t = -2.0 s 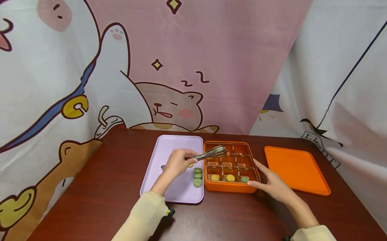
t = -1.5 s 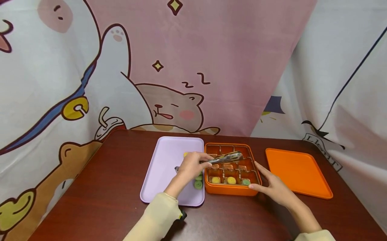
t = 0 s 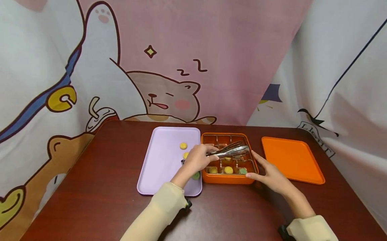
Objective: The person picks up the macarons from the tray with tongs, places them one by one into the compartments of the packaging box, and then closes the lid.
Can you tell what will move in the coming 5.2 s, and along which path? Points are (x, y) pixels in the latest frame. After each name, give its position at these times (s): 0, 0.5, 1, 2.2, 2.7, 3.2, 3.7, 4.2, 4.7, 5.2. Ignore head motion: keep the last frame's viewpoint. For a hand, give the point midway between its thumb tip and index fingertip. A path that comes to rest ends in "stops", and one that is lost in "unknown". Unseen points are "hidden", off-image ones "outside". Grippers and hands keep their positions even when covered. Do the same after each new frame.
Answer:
metal tongs: (224, 152) (217, 145) (187, 140) (169, 148) (167, 148) (170, 144) (177, 139) (192, 139) (215, 144) (226, 151)
yellow macaron: (183, 145) (183, 145) (183, 145) (184, 145) (183, 145) (186, 139) (193, 134) (210, 133) (232, 140) (244, 149)
left hand: (224, 154) (215, 148) (188, 142) (169, 150) (167, 151) (169, 146) (176, 142) (192, 141) (213, 146) (226, 152)

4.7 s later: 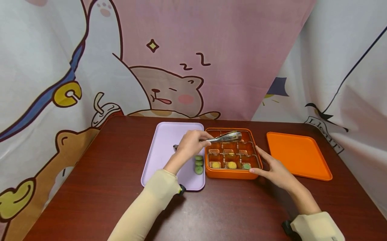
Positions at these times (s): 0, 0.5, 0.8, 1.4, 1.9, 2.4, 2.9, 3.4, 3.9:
metal tongs: (218, 139) (230, 147) (230, 147) (231, 147) (230, 146) (225, 141) (195, 138) (178, 144) (173, 149)
yellow macaron: (236, 136) (248, 145) (248, 145) (245, 153) stops
left hand: (216, 141) (229, 148) (230, 149) (230, 149) (230, 148) (225, 143) (195, 141) (179, 145) (175, 150)

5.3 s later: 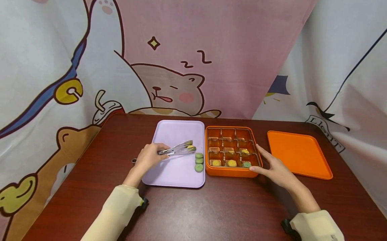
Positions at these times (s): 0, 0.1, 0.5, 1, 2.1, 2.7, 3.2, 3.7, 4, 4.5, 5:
metal tongs: (172, 151) (172, 151) (171, 151) (170, 148) (174, 143) (184, 143) (191, 145) (195, 144) (194, 143) (190, 143) (184, 144)
yellow macaron: (190, 147) (190, 147) (190, 147) (189, 142) (194, 136) (203, 136) (210, 138) (213, 139) (215, 150) stops
left hand: (173, 153) (173, 154) (172, 153) (172, 150) (175, 145) (185, 145) (193, 146) (196, 146) (196, 145) (192, 145) (186, 146)

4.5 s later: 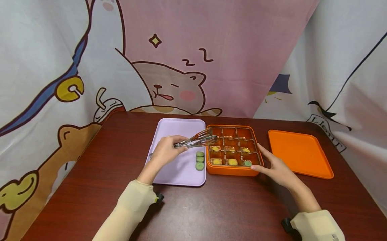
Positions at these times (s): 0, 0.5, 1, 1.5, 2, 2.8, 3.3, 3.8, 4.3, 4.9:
metal tongs: (191, 142) (185, 143) (181, 146) (178, 149) (178, 153) (178, 155) (177, 153) (177, 149) (180, 145) (185, 140)
green macaron: (200, 154) (200, 154) (200, 154) (200, 154) (200, 154) (197, 153) (196, 149) (196, 145) (198, 142) (204, 137)
left hand: (193, 144) (187, 145) (183, 148) (180, 152) (180, 156) (178, 158) (177, 155) (178, 152) (180, 148) (186, 142)

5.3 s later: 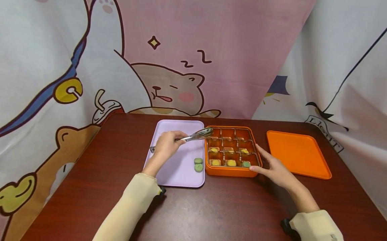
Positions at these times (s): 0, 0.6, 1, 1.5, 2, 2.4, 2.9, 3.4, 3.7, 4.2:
metal tongs: (190, 138) (195, 134) (196, 133) (187, 137) (177, 147) (171, 153) (172, 158) (174, 160) stops
left hand: (191, 139) (198, 135) (198, 134) (189, 139) (178, 148) (173, 154) (173, 161) (175, 163) stops

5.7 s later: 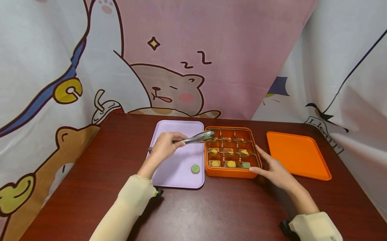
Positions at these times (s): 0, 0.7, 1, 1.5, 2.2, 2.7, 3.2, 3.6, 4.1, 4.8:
metal tongs: (190, 140) (203, 136) (206, 135) (210, 135) (210, 135) (209, 135) (198, 138) (190, 142) (179, 148) (172, 159)
green macaron: (210, 136) (221, 132) (224, 131) (227, 131) (229, 140) stops
left hand: (191, 142) (204, 137) (207, 136) (211, 135) (212, 135) (209, 137) (200, 139) (192, 143) (180, 150) (173, 160)

